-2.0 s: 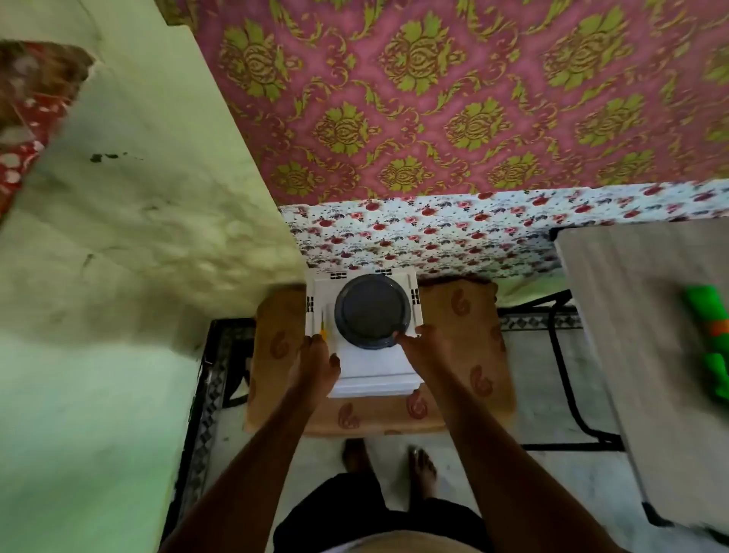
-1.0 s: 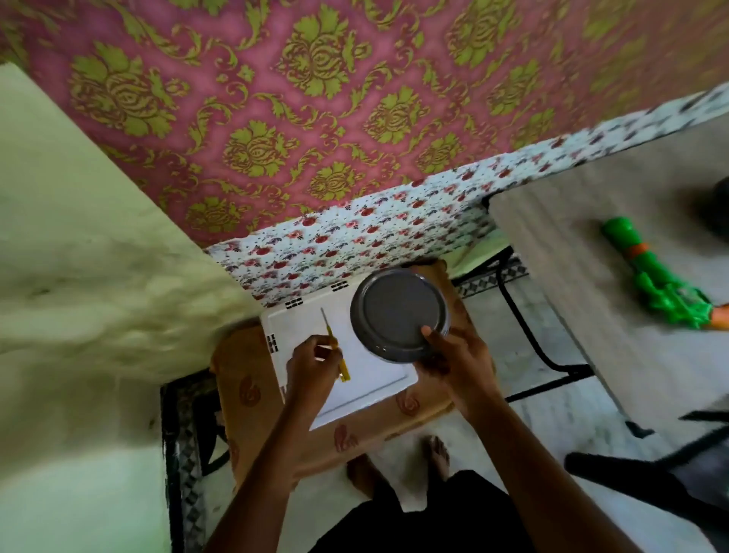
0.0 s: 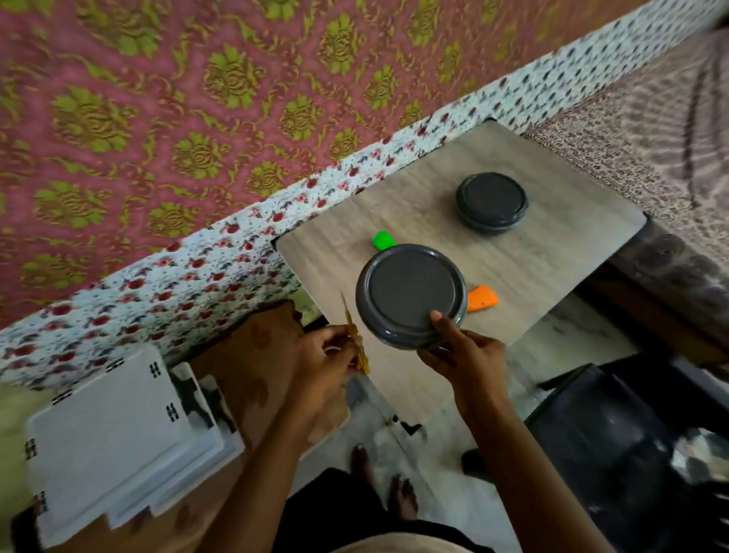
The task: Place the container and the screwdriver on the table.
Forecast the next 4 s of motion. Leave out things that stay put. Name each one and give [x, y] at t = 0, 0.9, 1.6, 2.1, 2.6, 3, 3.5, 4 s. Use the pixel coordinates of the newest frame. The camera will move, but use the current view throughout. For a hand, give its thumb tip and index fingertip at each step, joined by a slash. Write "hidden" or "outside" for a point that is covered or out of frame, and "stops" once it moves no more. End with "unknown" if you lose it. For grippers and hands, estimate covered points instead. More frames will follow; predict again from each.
small dark grey lidded container: [411, 295] [442, 230] [475, 195] [523, 195] [552, 172] [540, 168] stops
yellow screwdriver: [355, 337] [390, 257] [457, 223] [484, 235] [476, 244] [473, 243] [480, 243] [491, 249]
left hand: [358, 339]/[358, 336] [392, 260]/[393, 254] [453, 225]/[453, 221] [482, 239]/[480, 234] [478, 255]/[480, 253] [474, 253]/[475, 249] [481, 248]/[481, 251] [494, 253]/[487, 254]
right hand: [436, 316]/[431, 333] [465, 232]/[462, 250] [506, 192]/[505, 205] [557, 189]/[551, 205] [573, 167]/[571, 181] [559, 165]/[568, 171] [549, 209]/[547, 210] [531, 232]/[528, 223]

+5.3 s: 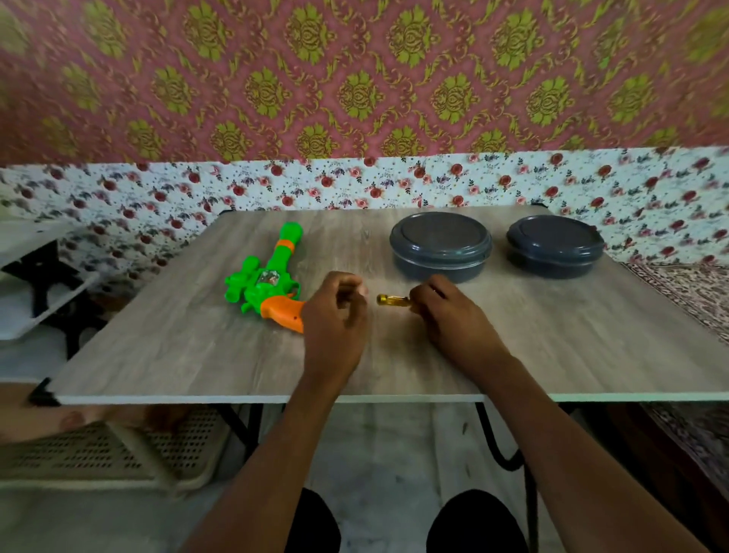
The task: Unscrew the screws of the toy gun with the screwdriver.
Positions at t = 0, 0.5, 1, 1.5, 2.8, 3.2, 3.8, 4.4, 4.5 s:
yellow screwdriver: [400, 301] [327, 268] [344, 263] [344, 261] [312, 263] [313, 267] stops
green and orange toy gun: [271, 279] [269, 279] [286, 264] [294, 266] [285, 268] stops
orange battery cover: [290, 314] [313, 317] [320, 312] [329, 315] [326, 310] stops
left hand: [358, 293]/[361, 284] [296, 289]/[228, 286] [311, 278]/[294, 268] [319, 277]/[293, 272] [310, 278]/[297, 271] stops
right hand: [419, 311]/[414, 302] [327, 276]/[329, 272] [338, 273]/[342, 259] [338, 270]/[356, 232] [315, 261]/[306, 233] [311, 259]/[310, 235] [318, 260]/[313, 232] [316, 256]/[316, 234] [319, 255]/[317, 226]

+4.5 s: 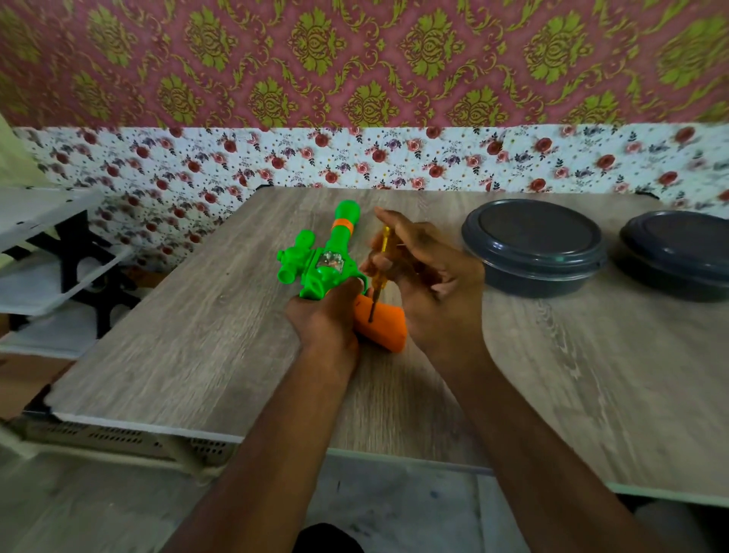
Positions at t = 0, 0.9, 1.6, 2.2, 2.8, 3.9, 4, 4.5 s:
right hand: [383, 257]/[384, 217] [389, 255]/[383, 218] [387, 253]/[377, 226] [377, 252]/[379, 223] [406, 242]/[388, 218] [388, 251]/[386, 217] [378, 253]/[385, 219] [387, 254]/[385, 219]

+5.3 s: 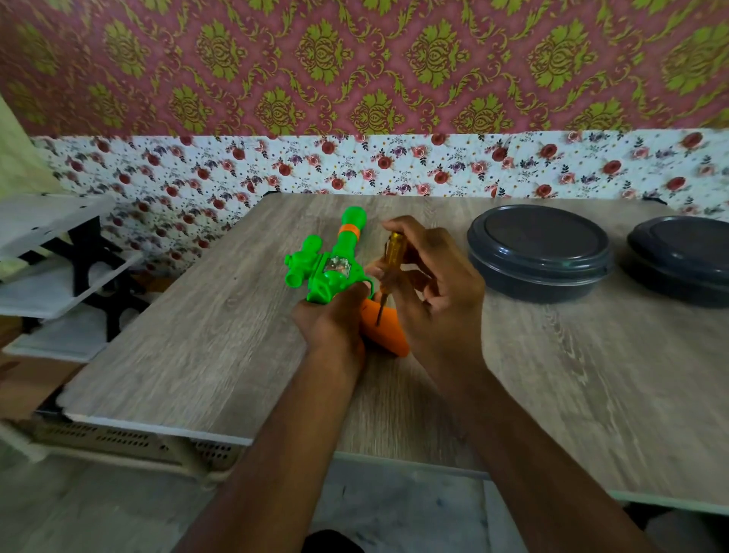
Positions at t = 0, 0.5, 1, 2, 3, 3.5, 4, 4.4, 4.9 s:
yellow screwdriver: [388, 273] [394, 272] [395, 269] [409, 261] [405, 269] [403, 271] [403, 271] hidden hidden
green and orange toy gun: [338, 268] [338, 267] [338, 267] [337, 267] [332, 268] [334, 266] [356, 256] [412, 232] [417, 237]
left hand: [368, 286]/[354, 273] [369, 286]/[355, 273] [370, 286]/[356, 274] [372, 286]/[355, 276] [354, 280]/[345, 278] [349, 276]/[342, 269] [381, 278]/[349, 242] [423, 271]/[411, 216] [451, 263]/[401, 246]
right hand: [380, 258]/[394, 223] [390, 255]/[404, 220] [400, 253]/[410, 215] [420, 258]/[422, 220] [413, 286]/[391, 280] [406, 281]/[400, 284] [418, 312]/[400, 319] [435, 313]/[433, 319] [418, 329]/[401, 303]

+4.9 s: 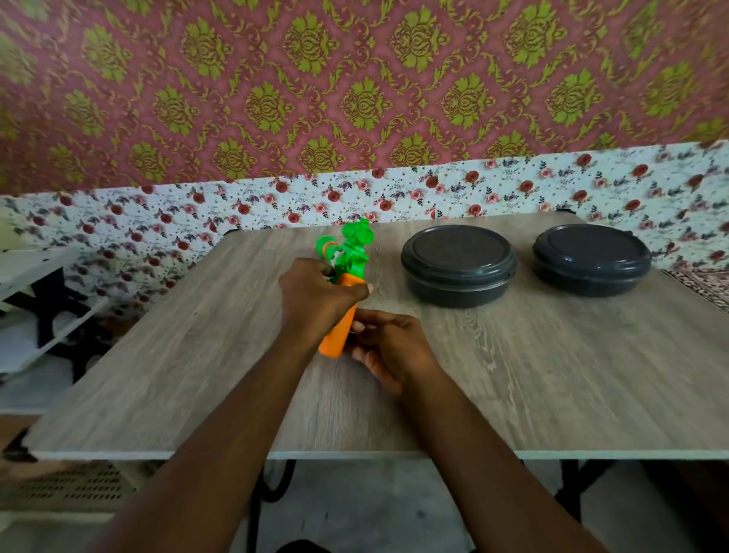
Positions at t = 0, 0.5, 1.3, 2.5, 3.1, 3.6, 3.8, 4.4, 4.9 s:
green and orange toy gun: [347, 261] [350, 260] [357, 258] [368, 266] [370, 267] [366, 258] [373, 257] stops
left hand: [375, 280]/[337, 270] [374, 281]/[338, 272] [378, 282]/[346, 289] [386, 296]/[355, 287] [388, 297]/[356, 280] [387, 292]/[353, 273] [389, 288]/[356, 258] [390, 289]/[355, 266] [391, 291]/[355, 269]
right hand: [354, 339]/[339, 318] [352, 326]/[342, 312] [359, 328]/[348, 310] [364, 339]/[351, 324] [366, 337]/[352, 325] [372, 326]/[354, 315] [369, 322]/[351, 306] [364, 320]/[357, 312] [363, 323]/[357, 313]

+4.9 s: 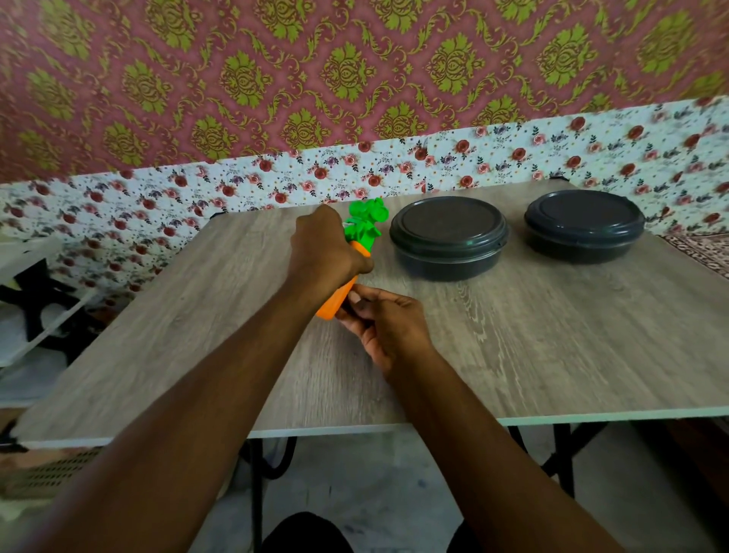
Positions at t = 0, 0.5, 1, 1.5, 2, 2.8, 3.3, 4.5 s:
green and orange toy gun: [359, 231] [364, 237] [359, 237] [358, 236] [355, 235] [310, 244] [276, 273] [278, 278]
left hand: [378, 266]/[341, 245] [380, 268]/[347, 236] [377, 266]/[343, 245] [377, 267]/[343, 252] [375, 264]/[339, 249] [332, 260]/[319, 273] [290, 294]/[290, 291] [281, 295]/[295, 296]
right hand: [351, 300]/[344, 290] [352, 307]/[347, 297] [355, 302]/[350, 296] [360, 302]/[351, 292] [360, 303]/[357, 294] [359, 306]/[367, 296] [379, 332]/[365, 318] [309, 338]/[306, 316]

